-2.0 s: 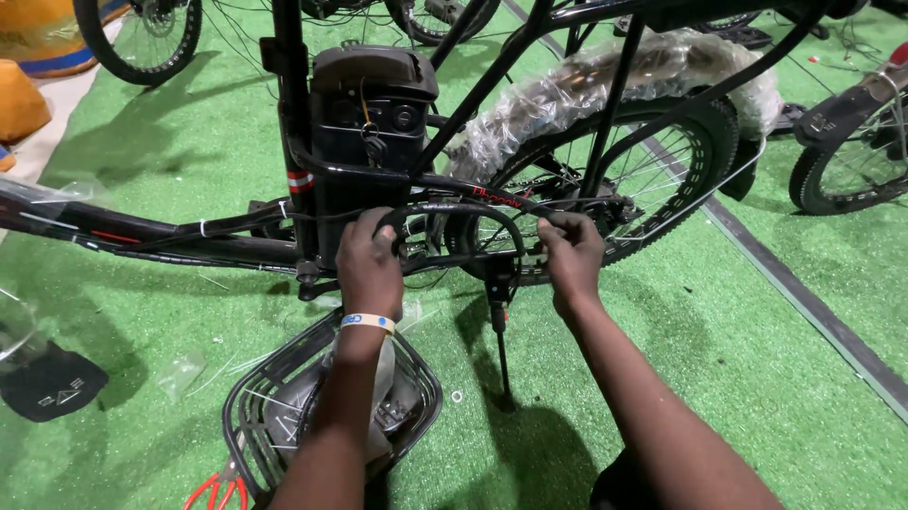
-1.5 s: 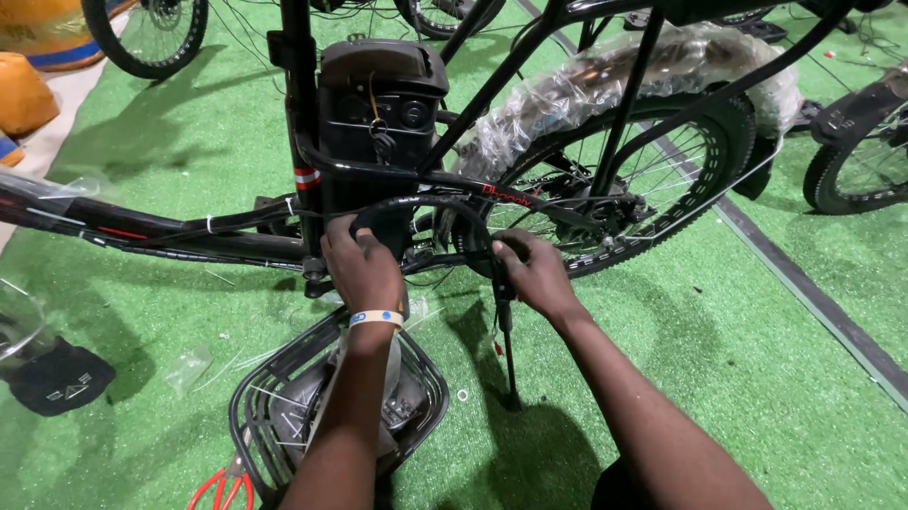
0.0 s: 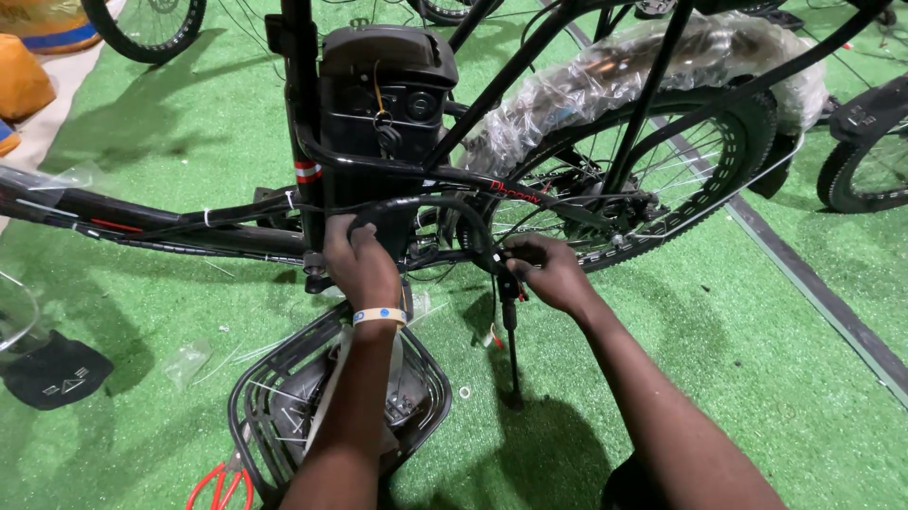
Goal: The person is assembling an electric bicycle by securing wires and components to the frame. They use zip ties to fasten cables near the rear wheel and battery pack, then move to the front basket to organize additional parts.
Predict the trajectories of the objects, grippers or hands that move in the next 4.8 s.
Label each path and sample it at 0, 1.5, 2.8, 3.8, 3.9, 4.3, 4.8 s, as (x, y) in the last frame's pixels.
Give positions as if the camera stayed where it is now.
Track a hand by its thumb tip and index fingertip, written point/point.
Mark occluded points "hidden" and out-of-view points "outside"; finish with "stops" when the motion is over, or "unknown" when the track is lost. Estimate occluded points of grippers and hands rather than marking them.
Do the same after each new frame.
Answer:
black spiral-wrapped wiring harness with connectors: (421, 201) (507, 302) (507, 302) (505, 298) (507, 293) (540, 292) (538, 282)
black bicycle basket of small parts: (340, 411) (334, 426) (347, 406) (344, 407) (347, 387) stops
white plastic bag with red and blue label: (348, 390) (348, 390) (403, 382) (383, 362) stops
left hand: (362, 234)/(368, 220) (367, 346)/(367, 316) (299, 337)/(300, 324) (336, 336)/(331, 337) (372, 360)/(368, 358) (597, 354)/(589, 338) (606, 351)/(594, 343)
right hand: (506, 267)/(505, 246) (406, 373)/(411, 371) (376, 352)/(392, 331) (527, 317)/(526, 299) (534, 332)/(525, 311) (630, 345)/(604, 334) (702, 323)/(685, 316)

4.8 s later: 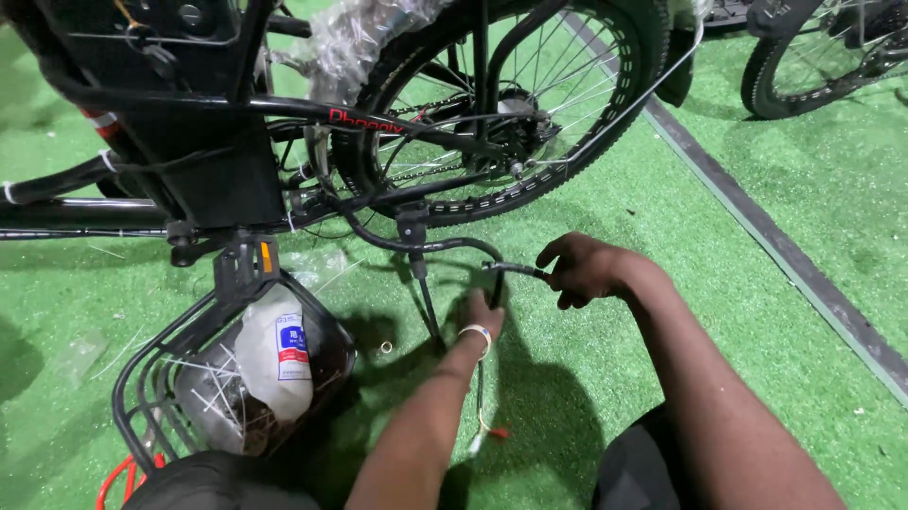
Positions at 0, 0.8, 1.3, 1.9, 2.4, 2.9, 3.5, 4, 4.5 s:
black spiral-wrapped wiring harness with connectors: (433, 245) (305, 207) (248, 217) (236, 219) (244, 226) (248, 227) (322, 283) (404, 372) (303, 337)
short black sleeved cable: (518, 268) (410, 224) (349, 288) (325, 269) (337, 264) (330, 260) (384, 217) (316, 295) (262, 277)
left hand: (497, 311)/(488, 303) (353, 214)/(365, 209) (283, 226)/(308, 226) (264, 222)/(293, 218) (269, 233)/(297, 232) (273, 226)/(309, 238) (357, 280)/(378, 289) (460, 374)/(470, 416) (317, 278)/(344, 283)
right hand: (550, 282)/(542, 273) (438, 253)/(443, 259) (346, 295)/(367, 299) (323, 294)/(345, 298) (345, 278)/(334, 251) (311, 285)/(321, 276) (380, 236)/(387, 225) (298, 309)/(318, 307) (243, 290)/(252, 286)

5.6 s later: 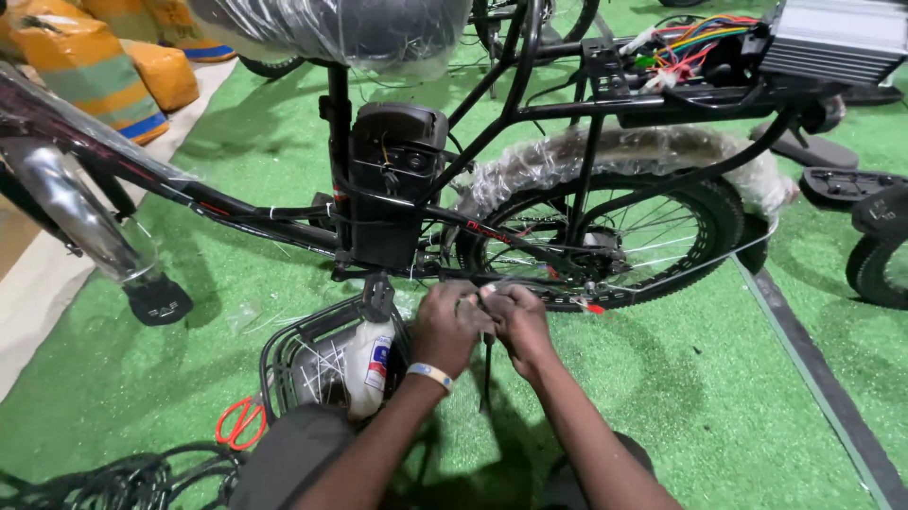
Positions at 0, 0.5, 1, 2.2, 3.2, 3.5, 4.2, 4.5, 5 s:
black spiral-wrapped wiring harness with connectors: (475, 295) (443, 281) (451, 281) (510, 93) (517, 125) (533, 121) (499, 136) (497, 130) (488, 128)
left hand: (467, 301)/(470, 293) (432, 285)/(435, 283) (454, 224)/(455, 220) (449, 174)/(442, 139) (542, 76)/(557, 74) (495, 90)/(504, 68) (414, 253)/(421, 239) (418, 257)/(423, 242) (409, 218)/(412, 192)
right hand: (484, 287)/(489, 296) (496, 223)/(498, 228) (472, 192)/(472, 191) (556, 110)/(571, 99) (491, 162)/(501, 145) (533, 135)/(523, 132) (494, 203)/(504, 188) (481, 225)/(496, 195) (483, 243)/(503, 205)

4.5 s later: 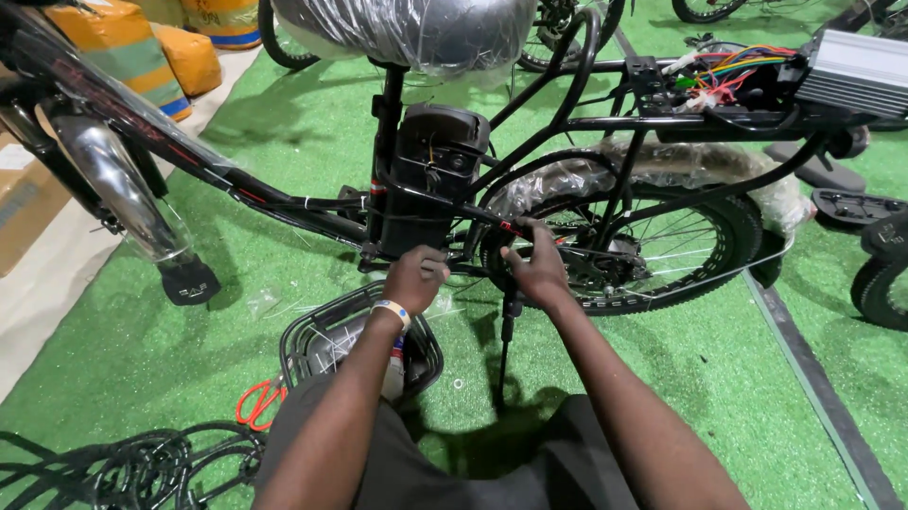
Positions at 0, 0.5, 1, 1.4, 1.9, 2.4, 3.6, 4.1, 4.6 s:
black bicycle basket of small parts: (360, 344) (360, 344) (360, 344) (360, 344) (360, 344) (360, 344) (352, 349) (471, 422) outside
left hand: (442, 275)/(447, 260) (435, 236)/(439, 212) (426, 219)/(430, 212) (423, 215)/(423, 208) (434, 202)/(435, 208) (429, 206)/(434, 208) (310, 358)/(283, 352) (382, 409)/(360, 409) outside
right hand: (505, 248)/(520, 218) (506, 265)/(527, 228) (508, 267)/(530, 231) (506, 267)/(529, 230) (505, 263)/(530, 230) (504, 264)/(531, 231) (387, 334)/(411, 328) (575, 387)/(580, 430) outside

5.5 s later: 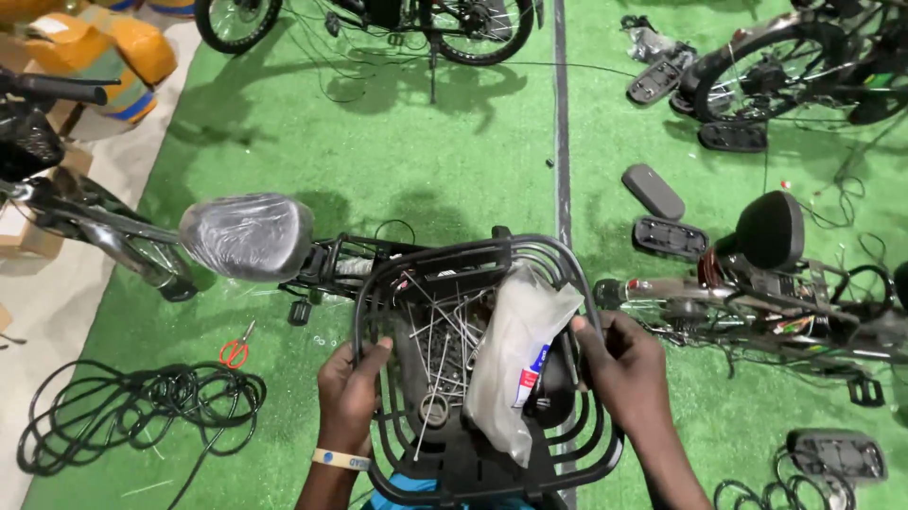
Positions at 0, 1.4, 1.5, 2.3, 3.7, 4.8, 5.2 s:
black spiral-wrapped wiring harness with connectors: (330, 319) (330, 319) (330, 319) (330, 319) (330, 319) (296, 284) (267, 323)
black bicycle basket of small parts: (485, 371) (436, 54) (420, 46) (298, 110) (309, 238) (293, 251) (293, 251)
left hand: (384, 348)/(386, 352) (387, 78)/(387, 87) (378, 75)/(376, 88) (307, 135)/(311, 152) (323, 218)/(333, 225) (292, 241)/(290, 247) (273, 278)/(272, 279)
right hand: (579, 328)/(578, 333) outside outside (261, 68)/(262, 64) (265, 233)/(264, 235) (284, 258)/(283, 261) (260, 279)/(260, 286)

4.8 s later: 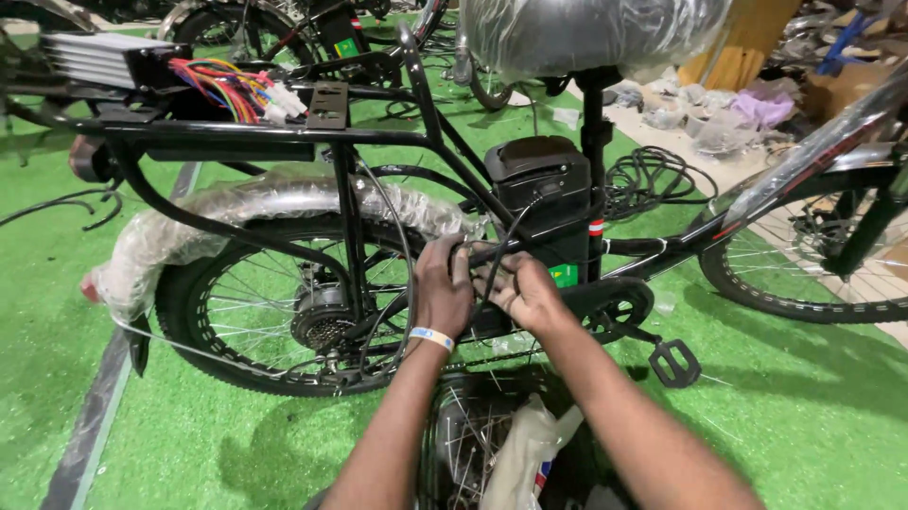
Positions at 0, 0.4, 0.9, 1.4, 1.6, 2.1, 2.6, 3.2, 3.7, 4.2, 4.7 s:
black spiral-wrapped wiring harness with connectors: (426, 174) (442, 72) (436, 57) (435, 59) (439, 45) (452, 41) (449, 52) (451, 66) (456, 66) (453, 43) (453, 43)
left hand: (464, 254)/(465, 241) (466, 142)/(467, 138) (475, 106)/(473, 96) (465, 126)/(469, 113) (467, 129)/(468, 120) (475, 139)/(474, 129) (479, 127)/(482, 120) (486, 111)/(482, 83) (490, 115)/(487, 96) (450, 193)/(441, 197) (462, 216)/(452, 200)
right hand: (505, 260)/(505, 252) (508, 150)/(506, 146) (492, 134)/(491, 142) (497, 108)/(496, 149) (508, 106)/(507, 133) (516, 100)/(513, 121) (517, 124)/(514, 140) (489, 161)/(483, 133) (526, 127)/(523, 143) (606, 121)/(617, 116) (524, 144)/(511, 133)

